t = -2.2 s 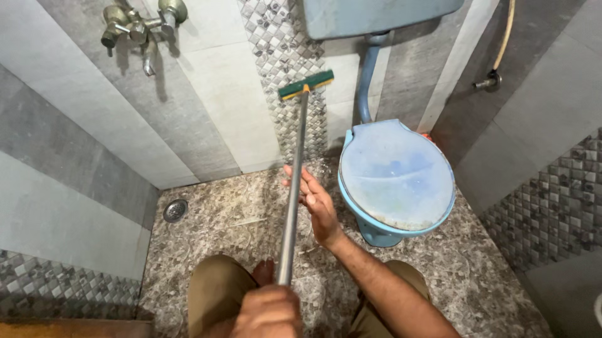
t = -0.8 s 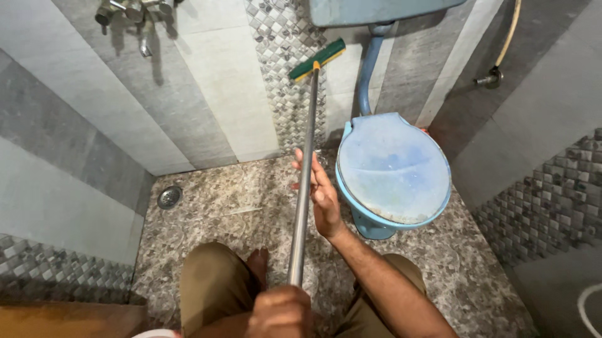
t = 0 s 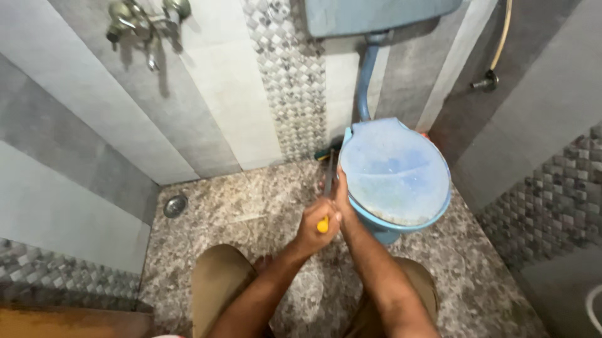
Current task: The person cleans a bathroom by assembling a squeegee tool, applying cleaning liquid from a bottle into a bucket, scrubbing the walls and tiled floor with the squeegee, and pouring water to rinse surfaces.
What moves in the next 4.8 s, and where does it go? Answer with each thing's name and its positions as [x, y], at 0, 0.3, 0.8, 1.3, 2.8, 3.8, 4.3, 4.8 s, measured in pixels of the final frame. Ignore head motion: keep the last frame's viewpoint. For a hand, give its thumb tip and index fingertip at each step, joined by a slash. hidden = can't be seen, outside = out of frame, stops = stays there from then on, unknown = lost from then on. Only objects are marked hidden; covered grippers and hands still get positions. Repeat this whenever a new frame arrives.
long-handled squeegee with green head and yellow grip: [329, 180] [293, 167] [277, 142] [304, 150] [226, 183] [268, 191] [285, 201] [291, 203]
left hand: [336, 214]/[330, 221] [262, 243]/[265, 247] [209, 306]/[203, 321] [251, 262]/[255, 268] [238, 324]/[226, 298] [301, 234]/[305, 209] [301, 223]/[293, 209] [299, 217]/[304, 220]
right hand: [340, 166]/[322, 174] [304, 175]/[294, 159] [285, 177]/[286, 142] [315, 168]/[314, 142] [239, 183]/[235, 168] [301, 219]/[290, 213] [306, 227]/[300, 229] [302, 239]/[297, 235]

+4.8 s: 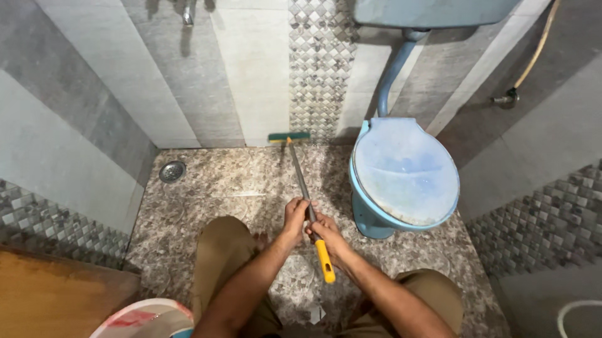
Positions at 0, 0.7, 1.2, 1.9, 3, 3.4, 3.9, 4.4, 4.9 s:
long-handled squeegee with green head and yellow grip: [303, 186] [311, 151] [311, 145] [307, 104] [307, 98] [310, 96] [312, 94] [313, 88] [301, 46]
left hand: [308, 201]/[312, 204] [327, 217]/[313, 188] [320, 210]/[311, 192] [312, 193]/[303, 176] [305, 191]/[298, 173] [304, 190]/[298, 173] [304, 191]/[298, 177] [314, 200]/[307, 188] [311, 214]/[307, 204]
right hand: [311, 222]/[306, 218] [327, 265]/[329, 235] [323, 262]/[314, 279] [316, 223]/[309, 242] [312, 209]/[305, 222] [313, 214]/[305, 228] [316, 173]/[310, 192] [313, 200]/[305, 207] [305, 178]/[299, 197]

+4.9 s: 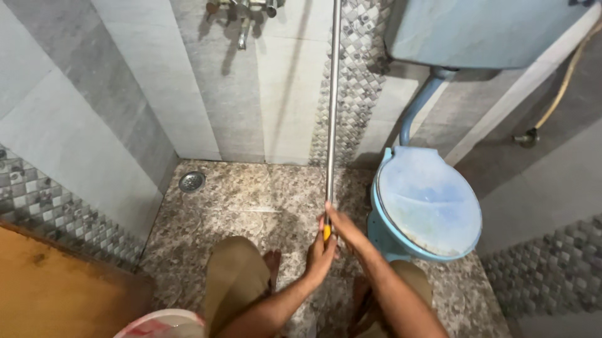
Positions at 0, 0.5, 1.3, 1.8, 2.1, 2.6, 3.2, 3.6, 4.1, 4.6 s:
long-handled squeegee with green head and yellow grip: [335, 80] [303, 43] [253, 24] [263, 72] [248, 66] [202, 25] [216, 41] [212, 52] outside [158, 2]
left hand: [332, 239]/[329, 229] [310, 179]/[312, 187] [274, 170]/[276, 181] [286, 199]/[290, 207] [277, 193]/[282, 200] [239, 158]/[248, 166] [264, 170]/[268, 178] [266, 178]/[269, 185] [203, 101]/[208, 111] [242, 149]/[243, 150]
right hand: [331, 203]/[322, 221] [329, 189]/[321, 183] [320, 201]/[316, 194] [314, 205]/[309, 199] [310, 207]/[306, 200] [303, 212]/[301, 204] [302, 215]/[301, 206] [300, 218]/[299, 209] [293, 215]/[294, 204] [290, 216]/[291, 203]

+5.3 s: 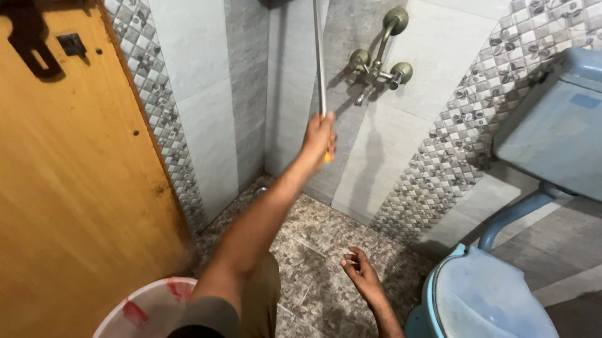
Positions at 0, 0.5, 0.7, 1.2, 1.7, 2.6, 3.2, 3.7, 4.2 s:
long-handled squeegee with green head and yellow grip: [317, 19] [330, 44] [323, 32] [342, 35] [365, 64] [407, 77] [387, 101] [336, 126] [324, 138]
left hand: [332, 114]/[331, 122] [347, 160]/[351, 168] [341, 132]/[345, 141] [354, 140]/[354, 151] [354, 174]/[351, 186] [378, 189]/[377, 197] [359, 223]/[358, 231] [324, 245]/[324, 257] [325, 254]/[326, 268]
right hand: [344, 261]/[349, 249] [343, 264]/[349, 250] [343, 264]/[349, 250] [343, 267]/[350, 253] [355, 269]/[362, 251] [368, 272]/[374, 253] [375, 269]/[381, 252] [359, 272]/[363, 254] [350, 278]/[354, 260]

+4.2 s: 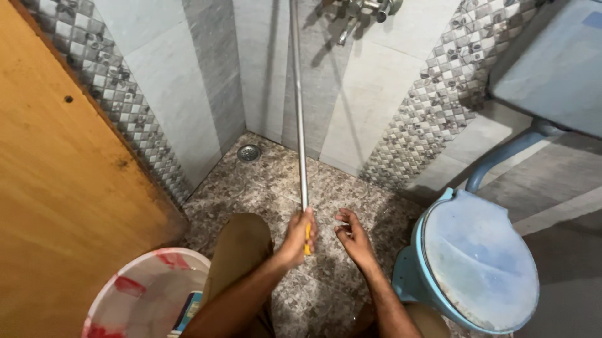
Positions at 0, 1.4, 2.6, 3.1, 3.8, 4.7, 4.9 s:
long-handled squeegee with green head and yellow grip: [298, 84] [274, 81] [333, 120] [341, 117] [329, 112] [315, 89] [293, 77]
left hand: [310, 211]/[312, 225] [317, 177]/[305, 168] [345, 172]/[334, 148] [344, 175]/[337, 149] [340, 184]/[332, 159] [328, 166]/[318, 145] [314, 156]/[302, 135]
right hand: [338, 230]/[341, 212] [319, 205]/[319, 195] [354, 241]/[344, 244] [351, 238]/[346, 241] [346, 225]/[339, 226] [334, 209]/[327, 207] [321, 193]/[315, 194]

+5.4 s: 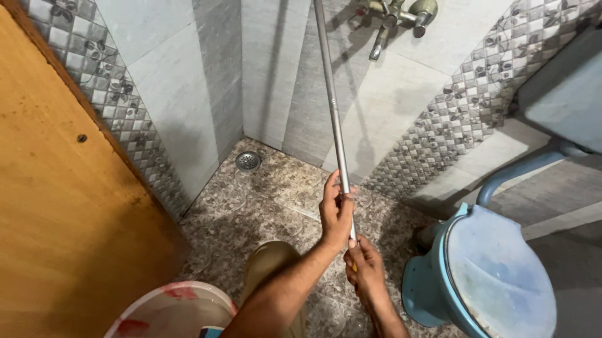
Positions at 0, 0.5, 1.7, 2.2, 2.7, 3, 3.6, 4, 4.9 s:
long-handled squeegee with green head and yellow grip: [334, 105] [333, 101] [353, 109] [344, 109] [289, 80] [265, 65] [245, 67] [253, 71] [291, 106]
left hand: [348, 196]/[335, 171] [351, 194]/[340, 169] [350, 218]/[342, 190] [322, 190]/[335, 186] [311, 180]/[320, 172] [314, 178]/[319, 173] [332, 185]/[333, 179] [336, 190]/[337, 181] [340, 193]/[341, 183]
right hand: [352, 241]/[345, 238] [353, 243]/[347, 238] [354, 271]/[342, 254] [331, 275]/[309, 275] [275, 254]/[253, 269] [244, 236]/[222, 254] [223, 230]/[200, 251] [237, 239]/[215, 259] [272, 280]/[252, 297]

